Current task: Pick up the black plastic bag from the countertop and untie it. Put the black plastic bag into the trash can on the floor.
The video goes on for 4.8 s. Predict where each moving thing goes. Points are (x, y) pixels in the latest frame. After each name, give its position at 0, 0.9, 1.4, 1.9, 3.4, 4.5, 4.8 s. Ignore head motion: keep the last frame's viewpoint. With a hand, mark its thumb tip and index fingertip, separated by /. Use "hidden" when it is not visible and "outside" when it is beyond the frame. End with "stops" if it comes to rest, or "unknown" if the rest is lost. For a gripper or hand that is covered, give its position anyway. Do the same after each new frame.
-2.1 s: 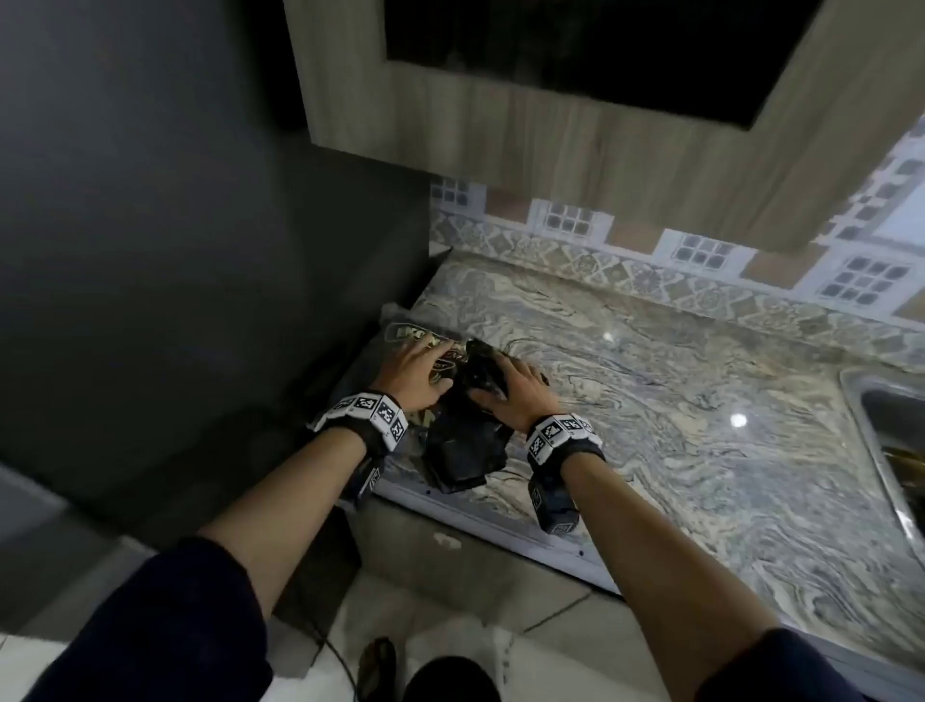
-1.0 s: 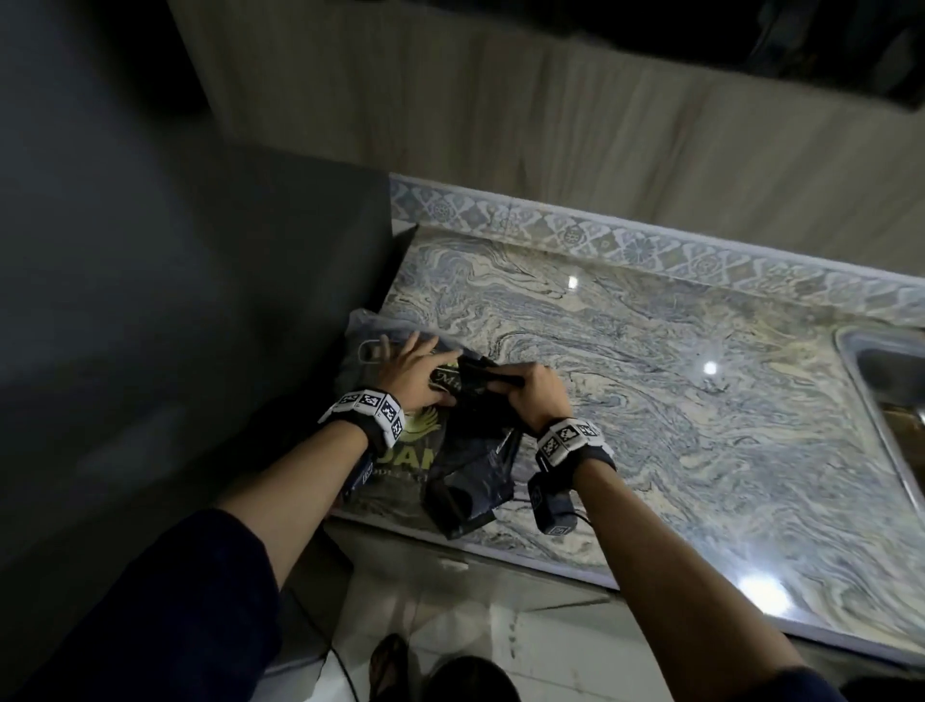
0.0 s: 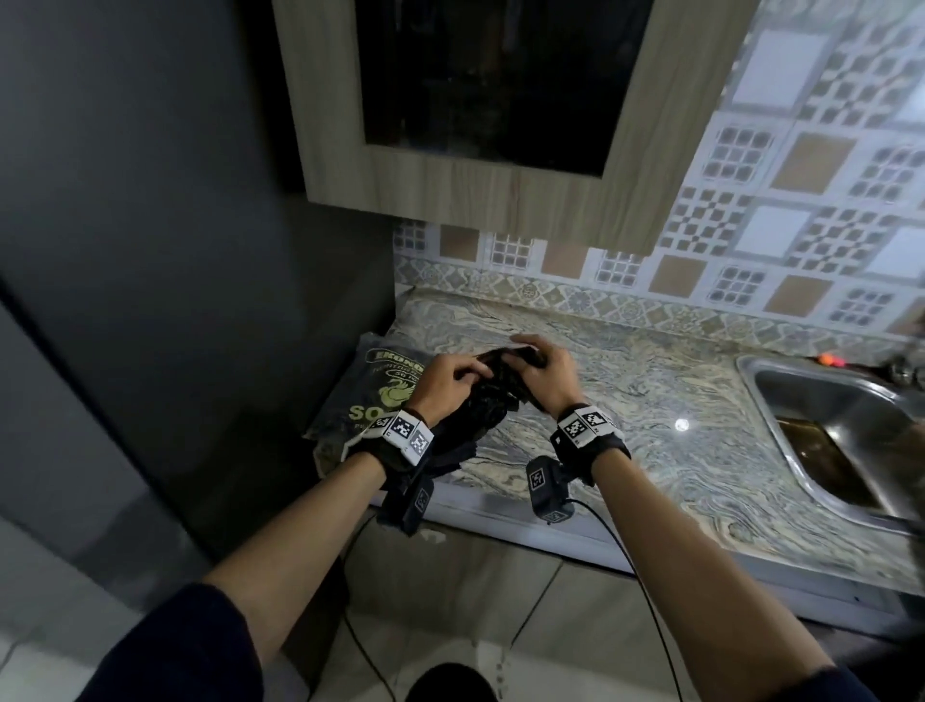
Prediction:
black plastic bag: (474, 408) (489, 502) (520, 460) (514, 512) (453, 689) outside outside
left hand: (473, 378)/(490, 380) (449, 416)/(461, 398) (500, 436)/(516, 399) (512, 478)/(503, 476) (440, 668)/(445, 653) (430, 686)/outside outside/(423, 700)
right hand: (504, 355)/(507, 341) (526, 425)/(513, 399) (567, 454)/(558, 404) (551, 496)/(540, 471) (470, 668)/(472, 652) outside/(460, 699) outside

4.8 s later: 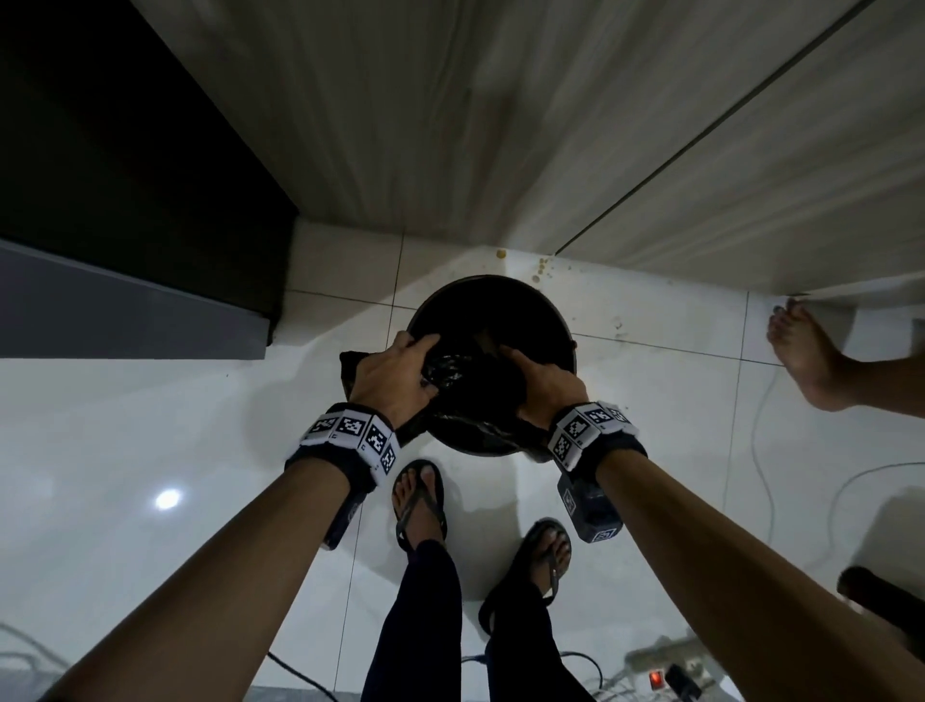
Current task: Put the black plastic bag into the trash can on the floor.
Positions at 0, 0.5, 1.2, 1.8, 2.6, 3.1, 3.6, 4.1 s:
black plastic bag: (465, 379) (493, 354) (481, 327) (494, 330) (489, 371) (496, 388) (497, 393) (488, 398)
left hand: (436, 385)/(437, 331) (430, 342)/(449, 327) (437, 348)/(426, 307) (481, 279)/(480, 263) (434, 376)/(406, 329) (461, 429)/(432, 370) (448, 452)/(455, 413) (443, 464)/(429, 472)
right hand: (512, 401)/(499, 348) (559, 329)/(530, 300) (523, 336)/(536, 296) (503, 284)/(496, 269) (550, 361)/(579, 314) (538, 416)/(558, 364) (548, 444)/(548, 444) (541, 445)/(544, 464)

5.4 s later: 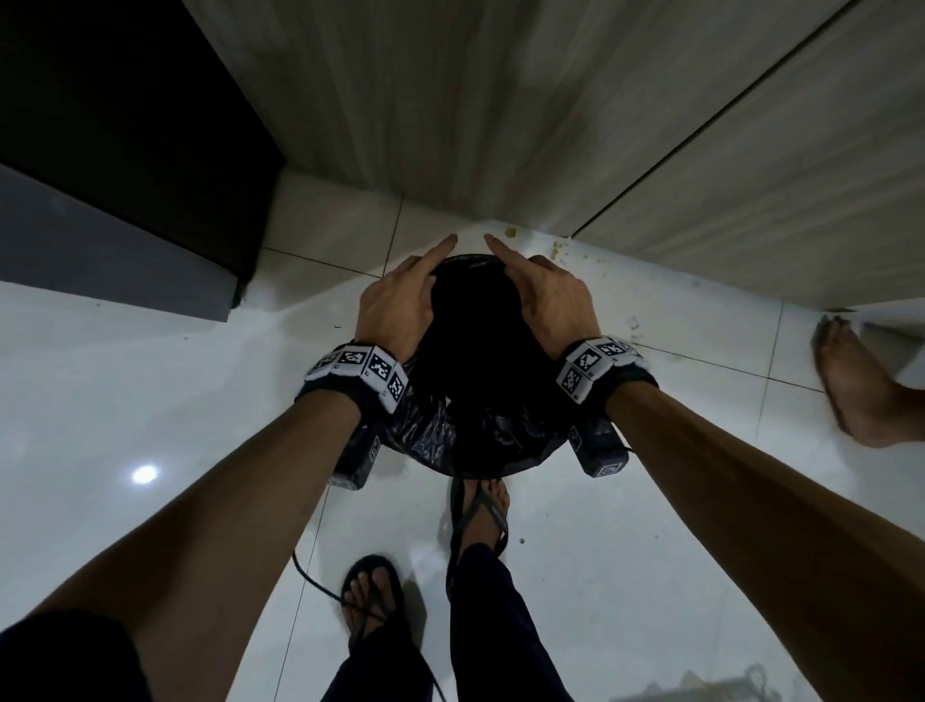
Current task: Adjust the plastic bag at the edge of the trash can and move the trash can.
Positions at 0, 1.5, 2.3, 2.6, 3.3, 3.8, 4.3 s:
black plastic bag: (474, 373) (469, 422) (483, 356) (480, 362) (473, 368) (456, 332) (347, 193)
round black trash can: (474, 368) (479, 390) (487, 335) (484, 339) (475, 347) (456, 316) (359, 193)
left hand: (428, 281)/(451, 234) (461, 508)/(387, 395) (389, 421)/(388, 415) (384, 415)/(363, 383) (410, 396)/(374, 330) (364, 360)/(339, 272) (260, 231)/(221, 142)
right hand: (509, 279)/(491, 234) (470, 498)/(576, 408) (545, 445)/(548, 431) (581, 433)/(579, 407) (560, 370)/(597, 331) (554, 332)/(569, 272) (452, 196)/(460, 134)

